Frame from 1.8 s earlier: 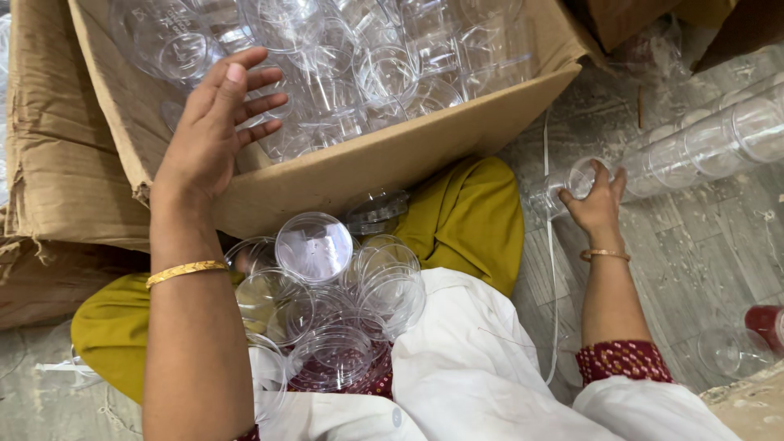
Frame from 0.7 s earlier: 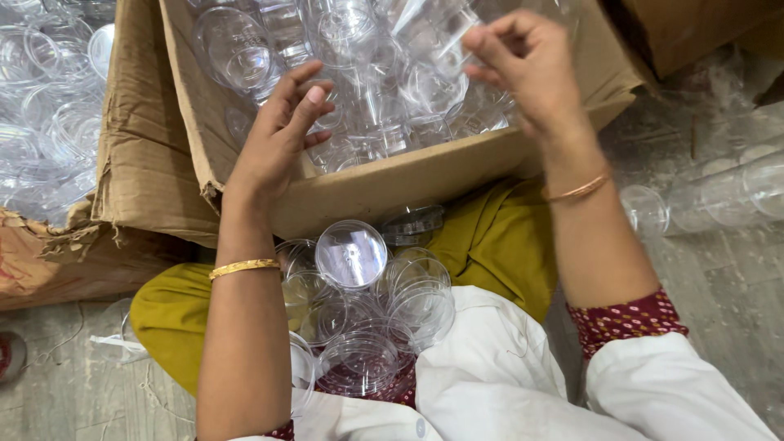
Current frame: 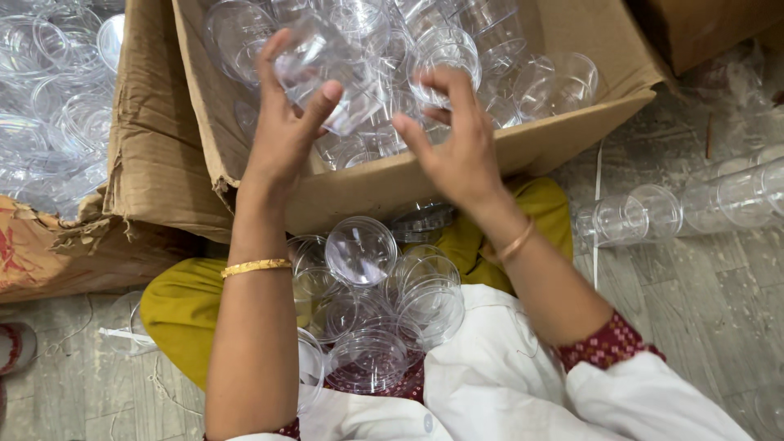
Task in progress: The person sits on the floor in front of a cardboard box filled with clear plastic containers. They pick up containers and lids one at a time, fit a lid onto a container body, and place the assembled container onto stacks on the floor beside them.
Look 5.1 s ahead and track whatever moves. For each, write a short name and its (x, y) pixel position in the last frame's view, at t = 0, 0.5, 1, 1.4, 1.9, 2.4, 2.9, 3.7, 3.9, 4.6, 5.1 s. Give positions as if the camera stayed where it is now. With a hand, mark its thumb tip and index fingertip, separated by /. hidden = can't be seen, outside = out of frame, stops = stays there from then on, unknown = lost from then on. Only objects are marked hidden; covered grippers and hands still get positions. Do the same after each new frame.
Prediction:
clear plastic container body: (328, 74) (298, 61) (281, 67) (287, 82) (308, 95) (311, 97) (337, 85) (714, 199) (705, 197) (688, 208) (688, 208)
clear round plastic lid: (361, 251) (362, 252) (354, 262) (353, 48) (340, 89) (344, 93) (371, 84) (726, 197) (716, 195) (696, 207) (696, 207)
clear plastic container body: hidden hidden hidden hidden hidden hidden hidden hidden hidden (469, 79) (447, 53)
left hand: (332, 92)/(283, 35) (292, 62)/(245, 29) (256, 66)/(238, 35) (244, 61)/(269, 53) (271, 63)/(296, 71) (281, 66)/(303, 74) (341, 101)/(296, 15) (353, 95)/(343, 56) (354, 94)/(351, 63) (349, 96)/(350, 73) (342, 102)/(322, 57)
right hand: (397, 127)/(420, 98) (369, 299)/(373, 243) (371, 321)/(315, 261) (327, 103)/outside (325, 141)/(334, 32) (328, 149)/(328, 37) (369, 71)/(355, 31) (658, 219)/(713, 171) (654, 214)/(710, 169) (658, 87)/(661, 77) (463, 85)/(466, 80)

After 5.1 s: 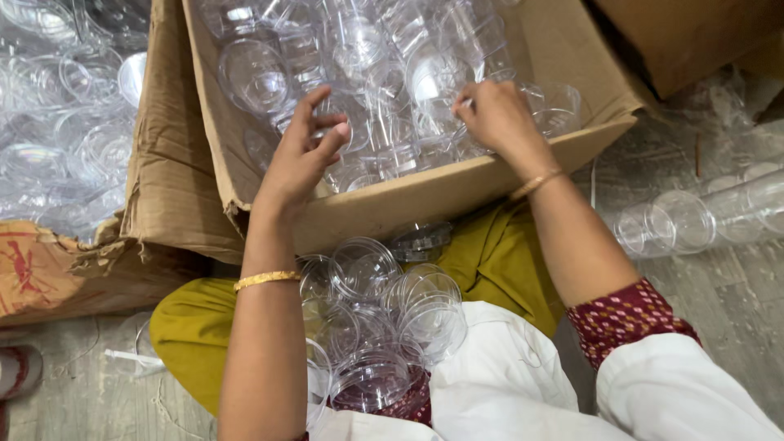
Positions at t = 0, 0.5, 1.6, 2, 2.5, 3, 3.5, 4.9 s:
clear plastic container body: (440, 86) (324, 98) (301, 113) (305, 119) (316, 126) (317, 129) (317, 124) (725, 208)
clear round plastic lid: hidden (356, 268) (316, 128) (352, 110) (344, 123) (343, 127) (346, 122) (733, 205)
left hand: (345, 131)/(327, 91) (339, 126)/(275, 66) (270, 109)/(268, 63) (281, 99)/(276, 72) (296, 100)/(292, 74) (298, 102)/(297, 76) (311, 118)/(300, 66) (321, 107)/(344, 97)
right hand: (456, 113)/(458, 109) (432, 152)/(433, 150) (348, 105)/(354, 79) (349, 139)/(370, 47) (337, 170)/(351, 64) (338, 173)/(344, 73) (346, 150)/(354, 67) (676, 210)/(752, 179)

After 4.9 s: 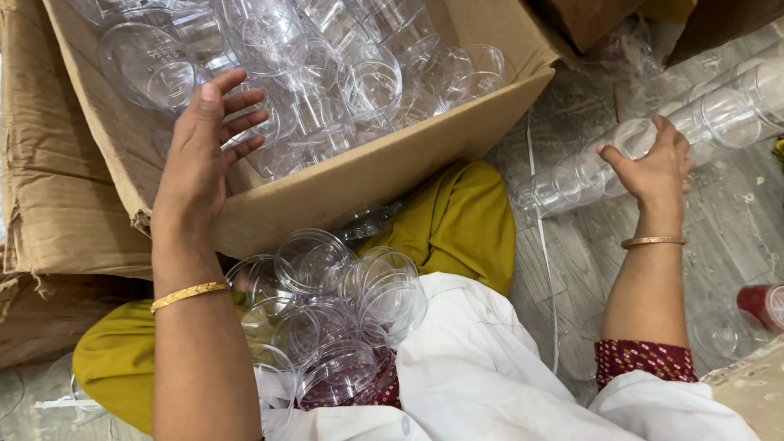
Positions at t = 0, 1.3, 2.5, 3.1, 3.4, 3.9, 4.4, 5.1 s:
clear plastic container body: (638, 146) (617, 154) stops
clear round plastic lid: (644, 142) (623, 151) stops
clear plastic container body: (371, 88) (367, 78) (243, 80) (242, 88) (243, 94) (244, 103) (252, 107) (251, 110)
clear round plastic lid: hidden (346, 224) (346, 232) (343, 145) (277, 81) (272, 96) (280, 97) (278, 102)
left hand: (208, 87)/(241, 75) (225, 100)/(238, 81) (174, 65)/(211, 40) (174, 66)/(206, 52) (189, 65)/(227, 63) (204, 72)/(232, 75) (221, 71)/(251, 72) (224, 75)/(245, 71)
right hand: (599, 155)/(659, 116) (409, 96)/(390, 81) (351, 235)/(342, 212) (352, 133)/(354, 105) (274, 57)/(285, 31) (286, 158)/(261, 38) (286, 146)/(270, 32) (283, 152)/(261, 41)

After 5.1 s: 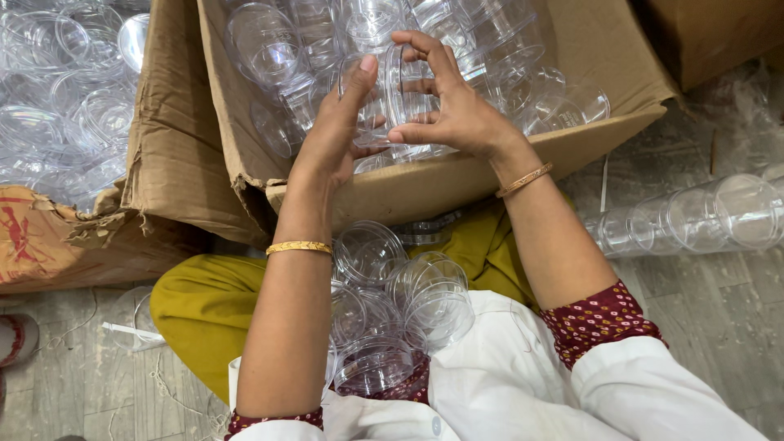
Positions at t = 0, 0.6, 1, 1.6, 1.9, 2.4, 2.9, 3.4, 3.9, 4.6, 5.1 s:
clear plastic container with lid: (653, 224) (653, 224) (653, 224) (653, 224) (653, 224) (653, 224) (653, 224) (726, 236) (748, 222) (740, 215) (740, 215)
clear plastic container body: (696, 218) (696, 218) (696, 218) (696, 218) (696, 218) (696, 218) (696, 218) (778, 232) outside outside outside
clear round plastic lid: (702, 217) (702, 217) (702, 217) (702, 217) (702, 217) (702, 217) (702, 217) outside outside outside outside
clear plastic container body: (740, 211) (740, 211) (740, 211) (740, 211) (740, 211) (740, 211) (740, 211) outside outside outside outside
clear round plastic lid: (748, 209) (748, 209) (748, 209) (748, 209) (748, 209) (748, 209) (748, 209) outside outside outside hidden
clear plastic container body: (374, 103) (394, 74) outside outside outside outside outside outside outside hidden hidden
clear round plastic lid: (402, 99) (425, 74) outside outside outside outside outside outside hidden hidden hidden
stack of clear lidded containers: (616, 232) (616, 232) (616, 232) (616, 232) (616, 232) (616, 232) (648, 232) (677, 238) (704, 226) (702, 220) (702, 220)
white plastic strap: (604, 202) (604, 202) (604, 202) (604, 202) (604, 202) (604, 202) (604, 202) (604, 202) (604, 202) (604, 202) (661, 230)
left hand: (363, 68)/(366, 64) (382, 75)/(358, 18) (431, 122)/(421, 106) (425, 118)/(421, 108) (422, 117)/(420, 109) (420, 116)/(418, 108) (422, 114)/(419, 106) (424, 114)/(424, 107) (430, 112)/(427, 105) (422, 113)/(422, 106) (416, 113)/(416, 105)
right hand: (393, 148)/(397, 39) (424, 94)/(429, 17) (755, 181)/outside (758, 201)/outside (759, 206)/outside (776, 203)/outside (580, 256)/(586, 226) (622, 258)/(628, 235) (643, 251)/(651, 220) (628, 236)/(654, 217) (582, 218)/(592, 220)

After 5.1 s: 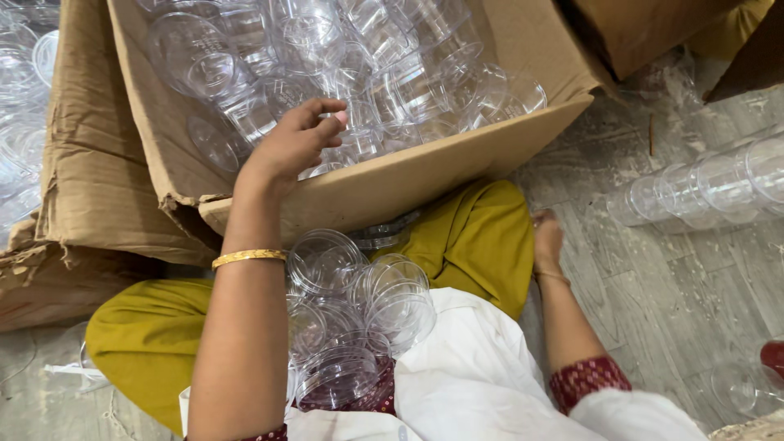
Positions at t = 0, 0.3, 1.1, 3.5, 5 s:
white plastic strap: (535, 223) (486, 236) (249, 221) (109, 46) hidden
left hand: (343, 118)/(346, 109) (371, 124)/(366, 95) (422, 133)/(438, 160) (252, 77)/(248, 66) outside
right hand: (530, 209)/(539, 210) (518, 220)/(522, 219) (510, 301)/(488, 310) outside (452, 23)/(443, 19)

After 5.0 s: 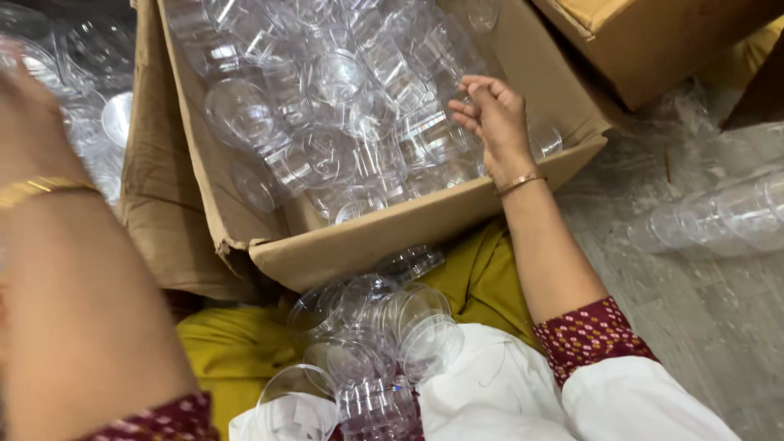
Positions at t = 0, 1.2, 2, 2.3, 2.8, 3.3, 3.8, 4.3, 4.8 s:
left hand: (37, 5)/outside (289, 159)/(287, 136) (320, 199)/(299, 129) (319, 196)/(300, 129) (319, 194)/(300, 128) (325, 197)/(304, 127) (327, 168)/(302, 160) (336, 169)/(302, 158) (335, 152)/(284, 111)
right hand: (476, 86)/(467, 82) (410, 158)/(408, 147) (411, 160)/(409, 150) (411, 160)/(408, 150) (410, 160)/(406, 150) (409, 160)/(406, 150) (410, 151)/(406, 138) (408, 160)/(404, 145) (431, 166)/(419, 163)

